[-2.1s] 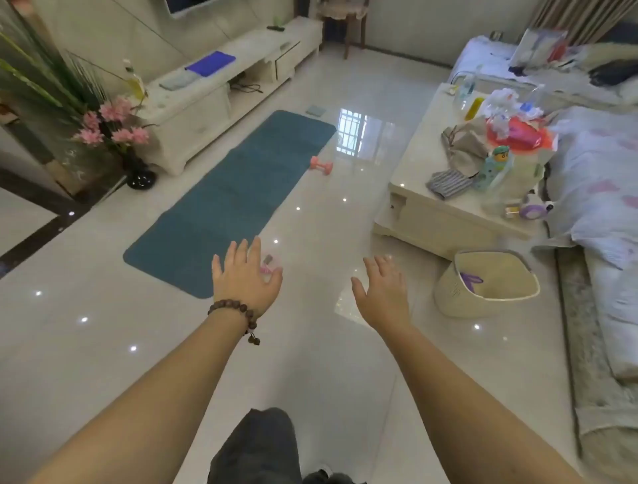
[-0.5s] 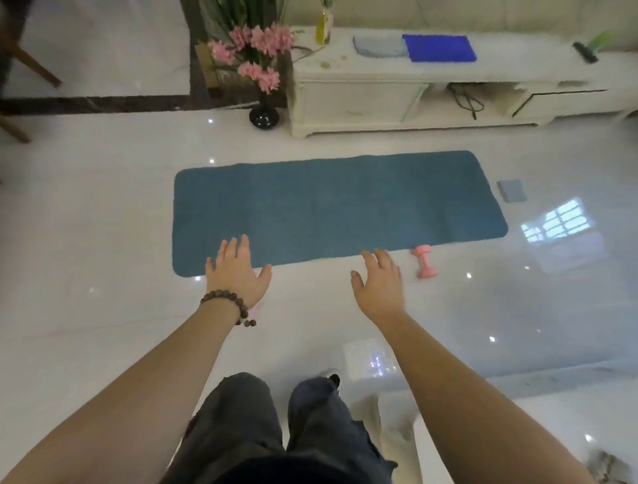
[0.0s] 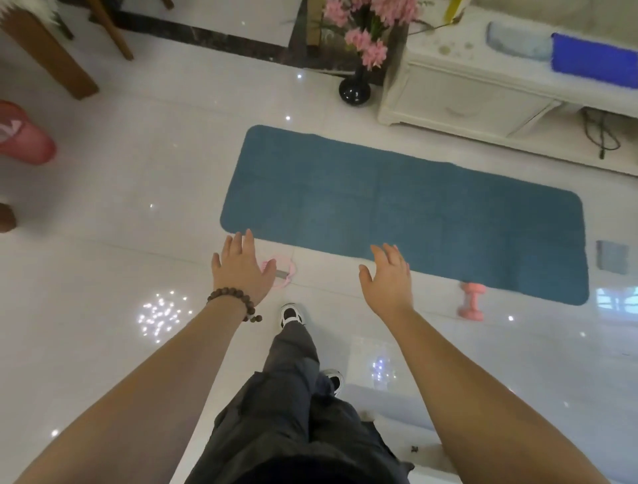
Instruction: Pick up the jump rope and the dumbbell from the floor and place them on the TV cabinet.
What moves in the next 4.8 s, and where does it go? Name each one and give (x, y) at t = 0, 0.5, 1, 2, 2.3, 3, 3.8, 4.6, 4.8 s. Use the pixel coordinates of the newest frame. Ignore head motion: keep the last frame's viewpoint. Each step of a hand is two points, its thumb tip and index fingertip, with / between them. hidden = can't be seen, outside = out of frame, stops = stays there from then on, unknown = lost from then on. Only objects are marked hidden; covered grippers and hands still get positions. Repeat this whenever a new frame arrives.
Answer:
pink jump rope: (279, 271) (279, 271) (279, 271) (262, 275) (265, 271) (290, 228) (417, 247) (500, 254) (497, 254)
left hand: (270, 256)/(246, 228) (250, 260)/(232, 248) (265, 268)/(256, 266) (257, 277)/(242, 278) (261, 273)/(250, 272) (291, 232)/(280, 226) (416, 251)/(410, 238) (500, 258)/(495, 246) (496, 257)/(491, 246)
right hand: (364, 262)/(375, 244) (313, 236)/(318, 224) (291, 254)/(292, 245) (284, 265)/(281, 258) (290, 264)/(287, 256) (313, 239)/(316, 230) (455, 280)/(465, 272) (530, 297)/(538, 295) (525, 293)/(534, 291)

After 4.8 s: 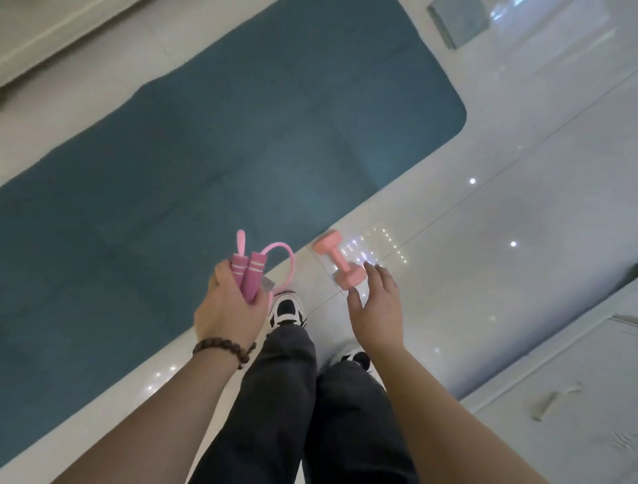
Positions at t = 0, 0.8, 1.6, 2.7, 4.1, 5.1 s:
pink jump rope: (256, 271) (295, 264) (354, 171) hidden hidden hidden
pink dumbbell: (339, 259) (337, 257) (459, 236) hidden hidden hidden
left hand: (257, 285)/(235, 269) (298, 271)/(282, 262) (359, 193)/(328, 165) unknown
right hand: (353, 287)/(367, 260) (338, 265)/(342, 261) (466, 252)/(470, 250) unknown

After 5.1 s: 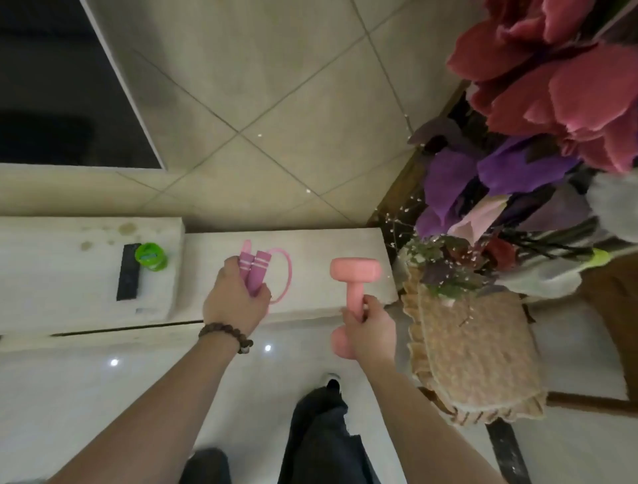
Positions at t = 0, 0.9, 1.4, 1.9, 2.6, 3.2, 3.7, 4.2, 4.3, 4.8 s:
pink jump rope: (261, 271) (316, 272) (331, 269) (332, 271) (340, 264) (341, 258) (345, 244) (347, 249) stops
pink dumbbell: (355, 303) (363, 256) (364, 250) (364, 252) (376, 237) stops
left hand: (266, 288)/(246, 270) (319, 276)/(309, 265) (333, 272)/(326, 264) (334, 274)/(327, 266) (346, 264)/(341, 256) (348, 272)/(333, 247) (341, 251)/(339, 243) (342, 261)/(345, 247) (346, 264)/(345, 245) (333, 262)/(326, 246)
right hand: (349, 311)/(350, 309) (360, 259)/(364, 258) (359, 257)/(367, 245) (365, 271)/(377, 252) (366, 255)/(386, 245) (366, 260)/(387, 245) (366, 258)/(385, 242) (366, 256)/(385, 242) (366, 255)/(385, 240) (364, 263)/(362, 248)

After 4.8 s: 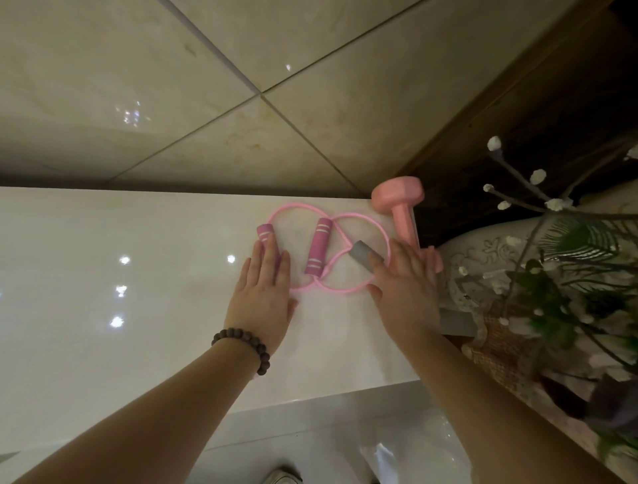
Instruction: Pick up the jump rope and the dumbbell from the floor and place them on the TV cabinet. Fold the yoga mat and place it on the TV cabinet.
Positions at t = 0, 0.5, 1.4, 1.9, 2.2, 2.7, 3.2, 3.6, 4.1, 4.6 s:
pink jump rope: (323, 247) (325, 237) (338, 242) (337, 241) (338, 242) (338, 242) (338, 242) (338, 242) (338, 242) hidden
pink dumbbell: (406, 225) (406, 225) (411, 241) (411, 243) (411, 243) (411, 243) (411, 243) (411, 243) hidden hidden
left hand: (296, 286)/(284, 242) (296, 276)/(291, 237) (305, 287)/(307, 246) (308, 293)/(304, 238) (275, 315)/(254, 245) unknown
right hand: (374, 289)/(372, 251) (384, 253)/(381, 238) (389, 282)/(420, 267) (388, 287)/(436, 251) (375, 318)/(419, 267) unknown

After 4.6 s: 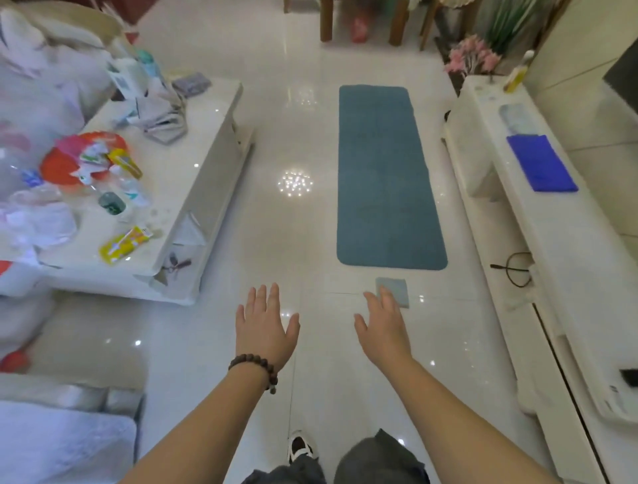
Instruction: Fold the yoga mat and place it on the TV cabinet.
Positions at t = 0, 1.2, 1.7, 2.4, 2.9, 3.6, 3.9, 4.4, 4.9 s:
left hand: (294, 309)/(271, 279) (287, 93)/(282, 82) (286, 54)/(289, 46) (342, 60)/(352, 56) (353, 90)/(364, 89) (342, 168)/(356, 167) (337, 174)/(354, 171) (350, 164)/(346, 168) (373, 153)/(370, 152)
right hand: (358, 309)/(367, 288) (328, 112)/(336, 108) (314, 80)/(326, 80) (350, 88)/(360, 94) (353, 117)/(360, 123) (351, 182)/(358, 185) (350, 179)/(358, 183) (345, 169)/(352, 178) (366, 176)/(369, 171)

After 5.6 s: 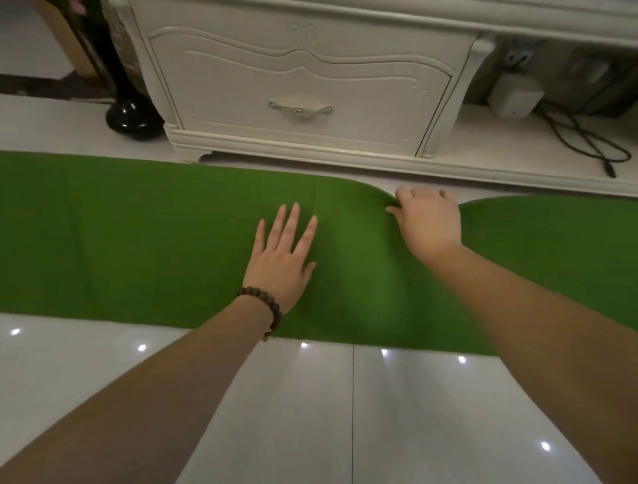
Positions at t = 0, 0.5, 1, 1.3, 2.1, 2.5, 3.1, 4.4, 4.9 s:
teal and green yoga mat: (234, 250) (261, 266) (268, 267) (262, 281) (263, 330) (259, 320) (272, 325) (259, 320) (212, 306)
left hand: (315, 256)/(313, 213) (316, 328)/(312, 292) (278, 330)/(313, 295) (268, 357)/(311, 319) (338, 441)/(318, 375) (347, 422)/(326, 347) (439, 432)/(421, 375) (250, 409)/(273, 356) (56, 388)/(79, 318)
right hand: (393, 202)/(403, 198) (373, 320)/(375, 292) (398, 334)/(369, 299) (382, 355)/(368, 323) (347, 423)/(349, 380) (357, 371)/(361, 337) (514, 414)/(516, 380) (327, 388)/(329, 350) (102, 349)/(114, 304)

